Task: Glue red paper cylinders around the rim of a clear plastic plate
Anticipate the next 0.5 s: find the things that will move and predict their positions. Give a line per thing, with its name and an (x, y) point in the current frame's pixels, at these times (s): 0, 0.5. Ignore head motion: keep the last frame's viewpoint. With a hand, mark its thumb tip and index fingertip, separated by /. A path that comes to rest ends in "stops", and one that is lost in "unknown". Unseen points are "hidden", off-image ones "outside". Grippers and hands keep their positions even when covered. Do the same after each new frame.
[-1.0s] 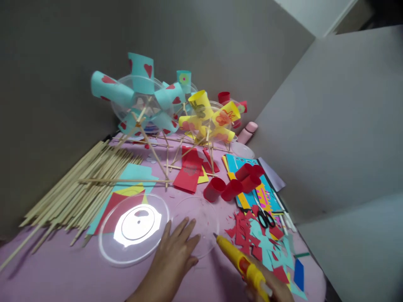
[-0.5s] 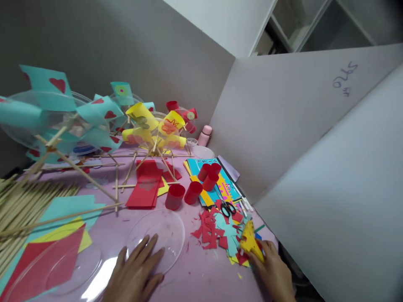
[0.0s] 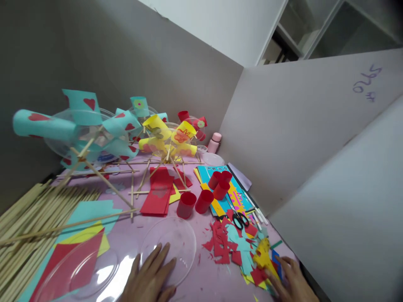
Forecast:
left hand: (172, 285)/(177, 262) (167, 295)/(179, 267)
right hand: (269, 268)/(272, 257) (197, 216)/(192, 206)

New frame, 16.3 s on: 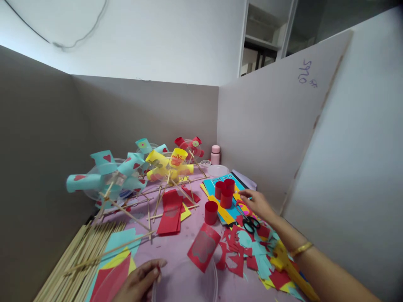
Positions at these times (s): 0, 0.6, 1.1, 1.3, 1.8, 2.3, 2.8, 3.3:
clear plastic plate: hidden (185, 279) (192, 274) (192, 274) stops
red paper cylinder: hidden (215, 268) (209, 238) (208, 237) (207, 238) (204, 235) stops
red paper cylinder: (211, 212) (209, 210) (237, 232) (236, 245) (234, 238) (236, 258) (233, 261) (233, 265)
right hand: (239, 196)/(238, 194) (213, 210)/(213, 215) (247, 223)/(245, 226) (248, 237)/(248, 239) (242, 226)/(242, 228) (243, 246)/(243, 247) (241, 249)/(244, 249) (241, 254)/(245, 253)

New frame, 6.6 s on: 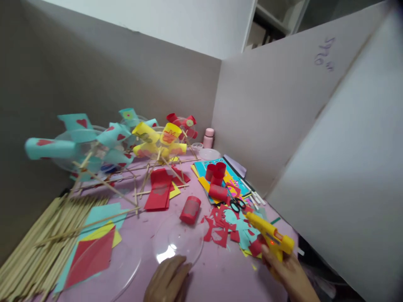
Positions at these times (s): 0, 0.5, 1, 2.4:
yellow glue gun: (272, 236) (222, 242) (211, 239) (211, 240)
right hand: (261, 244)/(257, 241) (219, 254)/(218, 258) (209, 252)/(208, 255) (209, 253)/(209, 255)

